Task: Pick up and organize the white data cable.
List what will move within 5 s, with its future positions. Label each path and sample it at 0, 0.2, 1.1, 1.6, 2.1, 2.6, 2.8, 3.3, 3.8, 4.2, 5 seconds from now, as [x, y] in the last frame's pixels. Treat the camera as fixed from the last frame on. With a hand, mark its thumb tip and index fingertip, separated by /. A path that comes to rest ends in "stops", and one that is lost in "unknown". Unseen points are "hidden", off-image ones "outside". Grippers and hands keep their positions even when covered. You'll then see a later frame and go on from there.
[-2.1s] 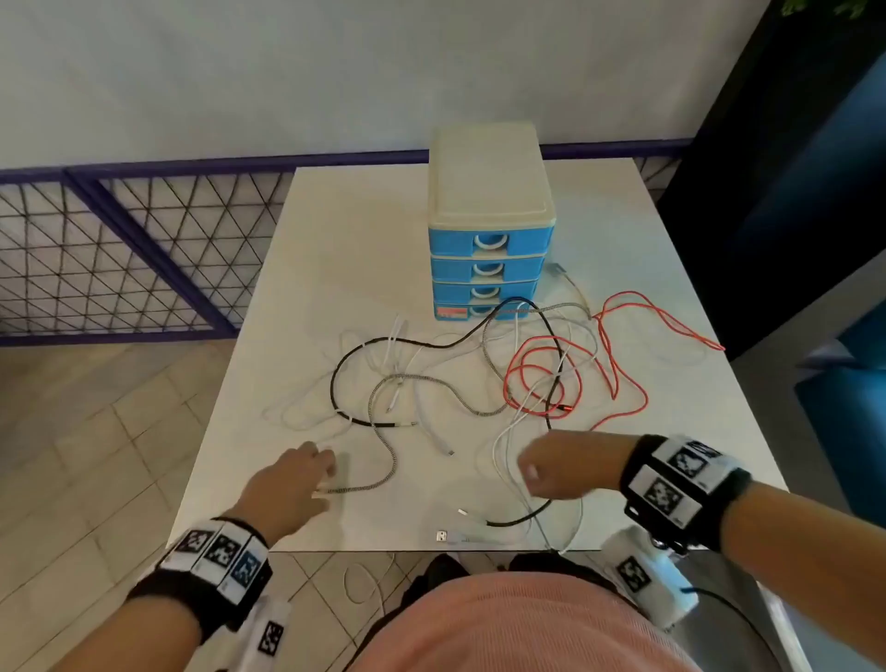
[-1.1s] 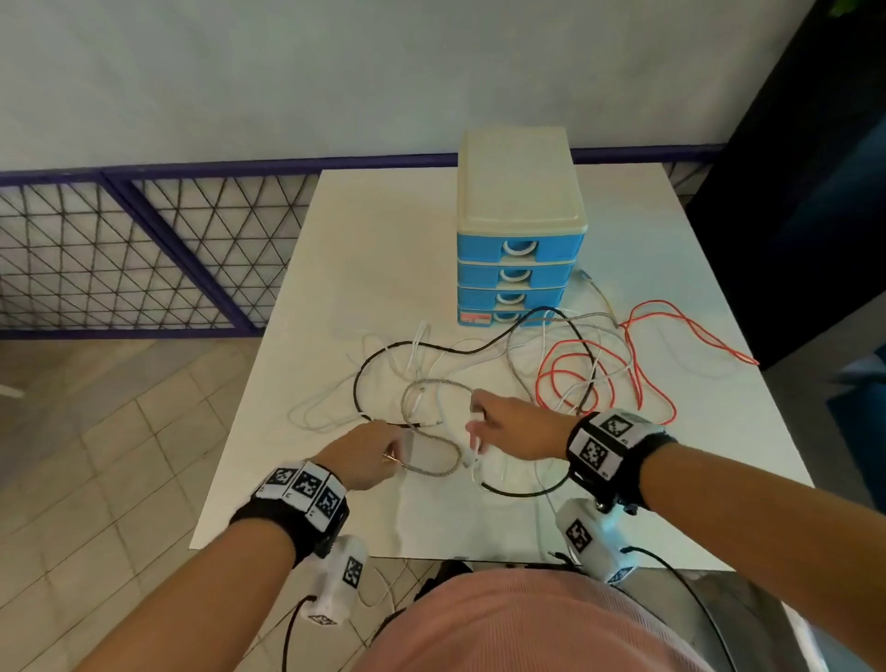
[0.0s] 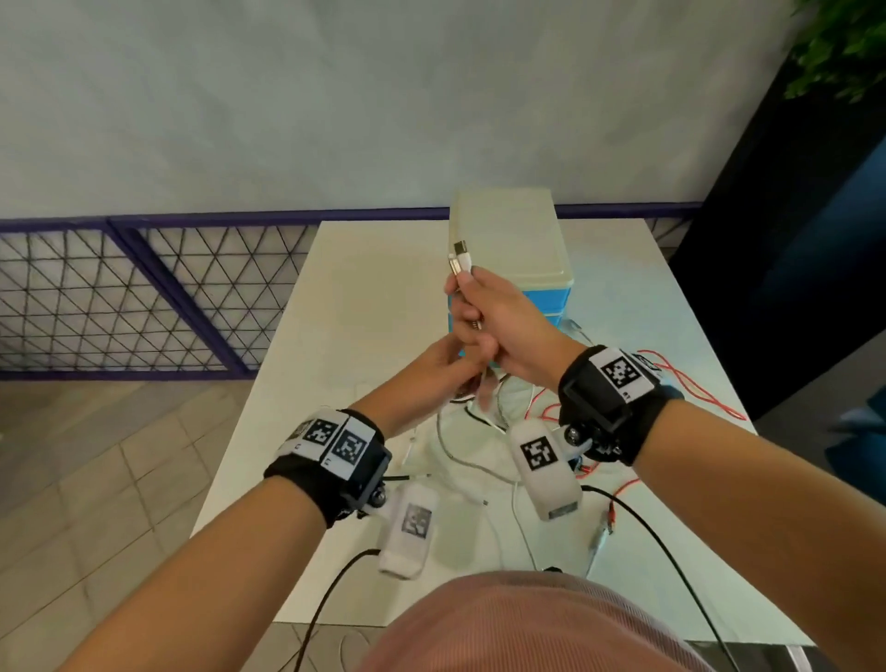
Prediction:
grey braided data cable: [446, 443] [492, 375] [495, 346] [525, 314] [479, 274] [512, 307] [520, 284] [535, 272] [540, 358] [483, 342] [526, 384]
white data cable: [485, 409] [501, 373] [492, 355] [516, 328] [458, 308] [503, 320] [524, 294] [522, 299] [562, 391] [542, 319] [525, 335]
left hand: [501, 342]/[500, 361] [481, 392]/[471, 411] [496, 382]/[491, 400] [480, 406]/[476, 429] [505, 365]/[500, 387] [478, 386]/[471, 407] [479, 384]/[470, 398] [462, 418]/[456, 438] [439, 389]/[434, 412] [485, 370]/[482, 394] [440, 421]/[426, 435]
right hand: [461, 273]/[450, 292] [502, 258]/[493, 282] [505, 275]/[522, 304] [623, 153]/[637, 210] [501, 346]/[502, 334] [544, 241]/[557, 259] [572, 202]/[594, 222] [613, 152]/[632, 182] [570, 326]/[575, 319] [487, 359]/[497, 358] [561, 299]/[567, 312]

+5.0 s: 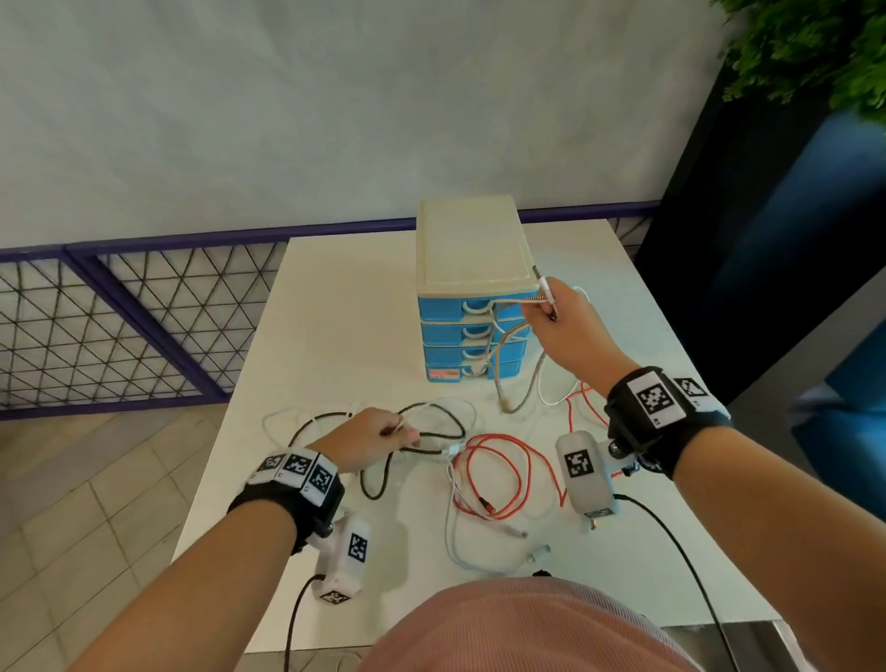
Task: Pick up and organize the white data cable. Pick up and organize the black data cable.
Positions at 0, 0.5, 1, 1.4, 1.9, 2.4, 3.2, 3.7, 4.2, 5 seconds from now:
grey braided data cable: [501, 388] [455, 334] [386, 318] [380, 374] [381, 377] [428, 396] [408, 359] [423, 403] [415, 401] [432, 398]
white data cable: [496, 339] [456, 359] [434, 307] [358, 361] [355, 359] [441, 354] [352, 362] [387, 377] [313, 357] [349, 367]
black data cable: [388, 464] [388, 464] [388, 464] [388, 464] [396, 420] [433, 478] [404, 433] [380, 373] [423, 338] [451, 394]
left hand: [418, 431]/[406, 446] [427, 329]/[435, 353] [300, 250]/[293, 241] [440, 506]/[452, 482] [424, 496]/[437, 468] [426, 311]/[424, 308] [407, 382]/[404, 404] [403, 291]/[412, 313] [391, 380]/[379, 402] [437, 322]/[439, 348]
right hand: [528, 303]/[534, 315] [504, 283]/[504, 288] [475, 261]/[457, 277] [461, 281]/[442, 302] [482, 293]/[457, 304] [486, 280]/[463, 298] [544, 205]/[529, 223] [403, 334]/[431, 354] [511, 259]/[486, 275] [430, 311]/[442, 345]

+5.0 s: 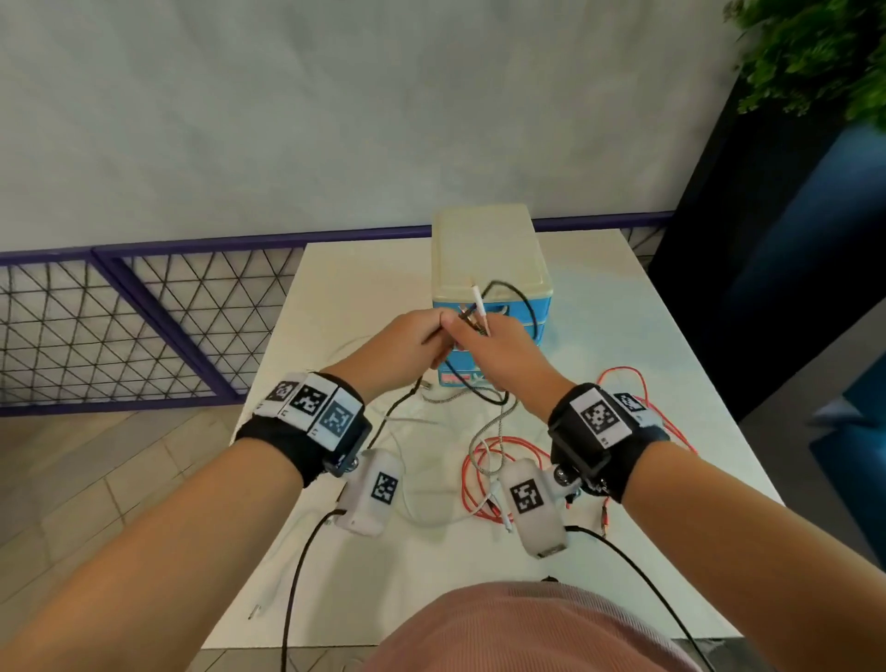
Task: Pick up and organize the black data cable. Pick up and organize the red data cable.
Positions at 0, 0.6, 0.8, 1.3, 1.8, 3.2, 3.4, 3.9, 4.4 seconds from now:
grey braided data cable: [446, 399] [439, 398] [435, 397] [435, 396] [440, 396] [442, 399] [419, 374] [417, 386] [419, 389]
white data cable: [365, 367] [391, 374] [373, 372] [391, 373] [393, 374] [393, 386] [377, 381] [368, 383] [376, 382]
black data cable: [471, 388] [481, 336] [435, 318] [432, 371] [441, 374] [419, 381] [414, 383] [400, 379] [405, 381]
white data cable: [415, 513] [415, 513] [415, 513] [443, 508] [425, 458] [367, 261] [364, 348] [365, 480] [368, 476]
thin white data cable: [277, 561] [277, 561] [277, 561] [277, 561] [277, 561] [277, 561] [277, 561] [277, 561] [332, 514]
left hand: [452, 325]/[453, 350] [369, 338]/[370, 359] [319, 262]/[322, 267] [458, 506]/[453, 503] [447, 469]/[446, 461] [330, 152]/[341, 161] [365, 273]/[385, 247] [305, 559]/[270, 539] [367, 516]/[357, 529]
right hand: [446, 314]/[457, 347] [512, 281]/[507, 301] [460, 340]/[467, 334] [483, 321]/[474, 342] [511, 313]/[491, 319] [485, 268]/[472, 288] [471, 290]/[461, 312] [458, 315]/[446, 339] [444, 333]/[445, 359]

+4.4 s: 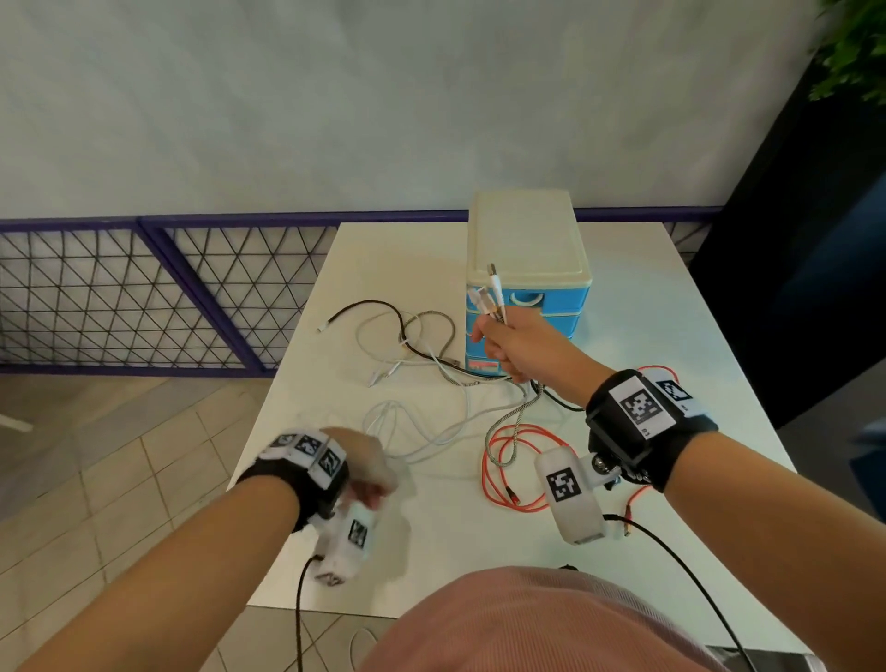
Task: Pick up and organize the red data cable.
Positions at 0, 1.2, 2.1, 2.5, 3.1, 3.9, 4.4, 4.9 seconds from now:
grey braided data cable: [450, 371] [475, 381] [452, 420] [447, 403] [455, 381] [438, 415] [417, 421] [430, 422]
white data cable: [408, 362] [483, 371] [487, 360] [492, 348] [462, 336] [454, 373] [450, 386] [463, 378]
black data cable: [440, 360] [483, 370] [471, 391] [476, 385] [467, 370] [489, 372] [471, 393] [487, 378]
red data cable: [519, 467] [519, 467] [519, 467] [519, 467] [519, 467] [519, 467] [525, 462] [555, 465]
white data cable: [422, 443] [447, 426] [436, 431] [435, 406] [425, 413] [462, 389] [458, 403] [474, 397]
thin white data cable: [371, 482] [461, 299] [482, 333] [483, 314] [418, 347] [462, 371] [449, 378] [465, 372]
left hand: [390, 493]/[380, 504] [443, 310]/[449, 325] [456, 371]/[446, 383] [446, 348]/[421, 383] [385, 374]/[391, 383] [463, 275]/[454, 294] [450, 290]/[445, 305] [449, 277]/[449, 300]
right hand: [479, 316]/[478, 343] [515, 265]/[496, 295] [553, 226]/[545, 259] [556, 214]/[548, 244] [580, 179]/[570, 215] [508, 350]/[500, 357] [509, 485]/[510, 480] [539, 479]/[527, 466]

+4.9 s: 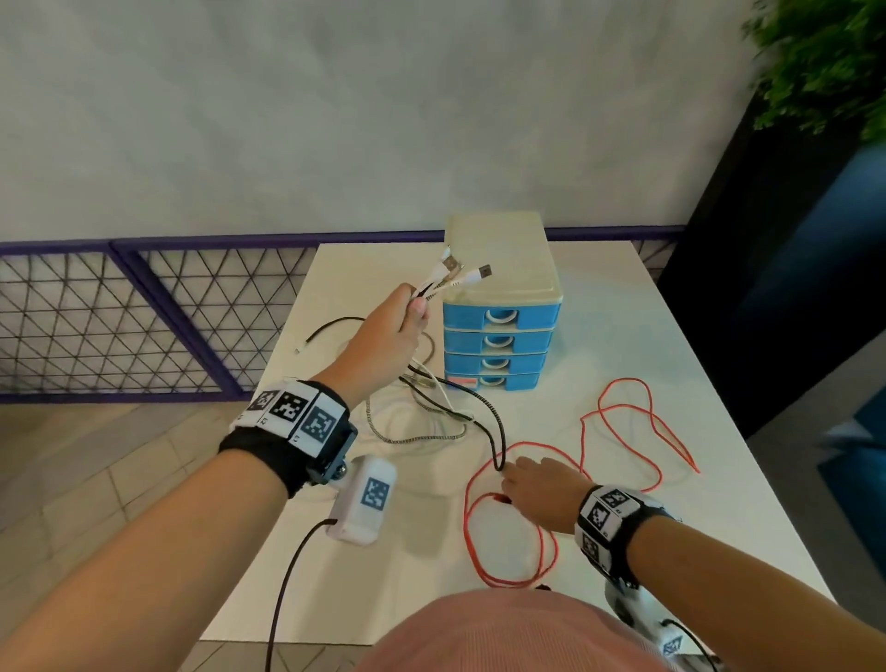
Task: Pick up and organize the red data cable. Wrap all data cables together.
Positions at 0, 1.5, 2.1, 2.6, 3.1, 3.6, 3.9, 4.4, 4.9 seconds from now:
grey braided data cable: [408, 439] [388, 444] [376, 426] [438, 369] [423, 340] [429, 384] [423, 376] [457, 371] [425, 380]
white data cable: [440, 395] [426, 400] [434, 388] [443, 360] [437, 330] [437, 367] [419, 389] [421, 402] [439, 372]
black data cable: [464, 394] [453, 409] [454, 396] [408, 399] [422, 364] [438, 359] [433, 370] [349, 352] [439, 377]
red data cable: [533, 478] [430, 406] [429, 427] [409, 451] [418, 433] [414, 397] [415, 386] [422, 390] [406, 438]
white data cable: [450, 413] hidden hidden [445, 367] [444, 341] [418, 393] [427, 387] [441, 377] [453, 368]
thin white data cable: [436, 388] hidden hidden [433, 373] [416, 350] [423, 380] [425, 379] [429, 378] [432, 377]
left hand: [424, 296]/[425, 319] [453, 288]/[463, 276] [473, 332]/[483, 340] [411, 432]/[400, 440] [346, 395]/[353, 391] [424, 340]/[434, 307] [497, 292]/[499, 317] [500, 323]/[490, 345] [340, 443]/[324, 438]
right hand: [520, 494]/[507, 481] [473, 246]/[434, 258] [452, 263]/[432, 289] [563, 160]/[539, 186] [590, 132]/[568, 158] [508, 200]/[492, 231] [489, 208]/[471, 239] [499, 228]/[484, 260] [572, 215]/[554, 248]

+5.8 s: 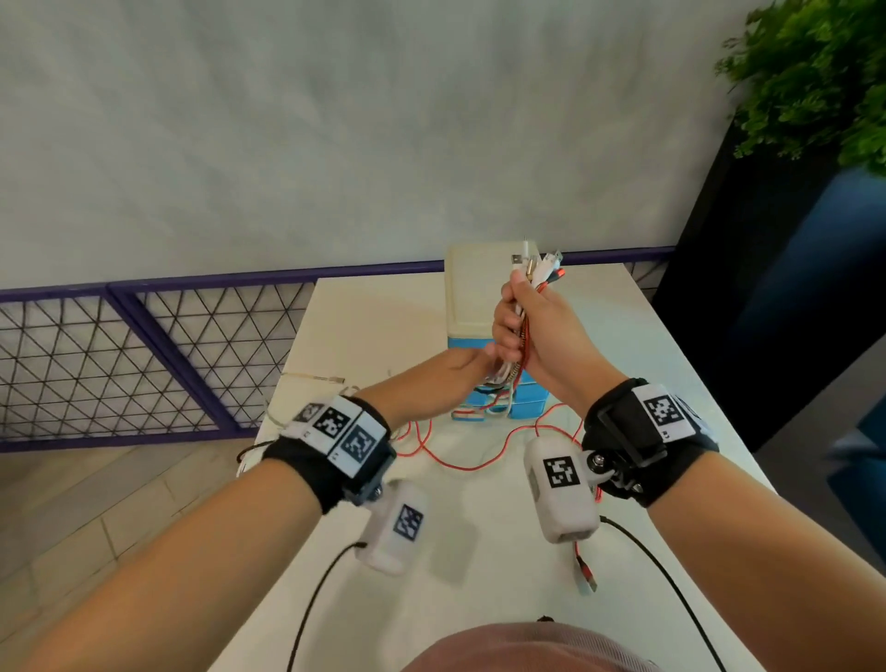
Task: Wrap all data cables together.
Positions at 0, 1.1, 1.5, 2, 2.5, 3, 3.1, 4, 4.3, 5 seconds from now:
grey braided data cable: [478, 402] [479, 441] [476, 446] [518, 384] [510, 397] [510, 434] [511, 435] [506, 436] [504, 431] [511, 416]
white data cable: [485, 395] [490, 440] [487, 444] [517, 380] [510, 393] [514, 436] [525, 431] [513, 445] [515, 445] [523, 430]
black data cable: [487, 388] [465, 444] [459, 450] [518, 391] [496, 405] [489, 425] [491, 428] [485, 412] [484, 404] [501, 398]
red data cable: [457, 464] [472, 478] [469, 482] [463, 495] [461, 525] [455, 488] stops
left hand: [497, 345]/[515, 375] [481, 278]/[479, 245] [488, 296]/[497, 283] [511, 388]/[500, 432] [487, 394]/[484, 434] [483, 400]/[465, 409] [483, 404]/[467, 411] [487, 390]/[462, 353] [466, 369]/[462, 368] [465, 358]/[447, 390]
right hand: [518, 268]/[509, 297] [457, 321]/[461, 361] [464, 321]/[481, 355] [538, 260]/[536, 281] [544, 272]/[542, 292] [495, 329]/[491, 350] [499, 321]/[493, 343] [471, 361]/[478, 395] [471, 365]/[458, 388] [476, 360]/[480, 380]

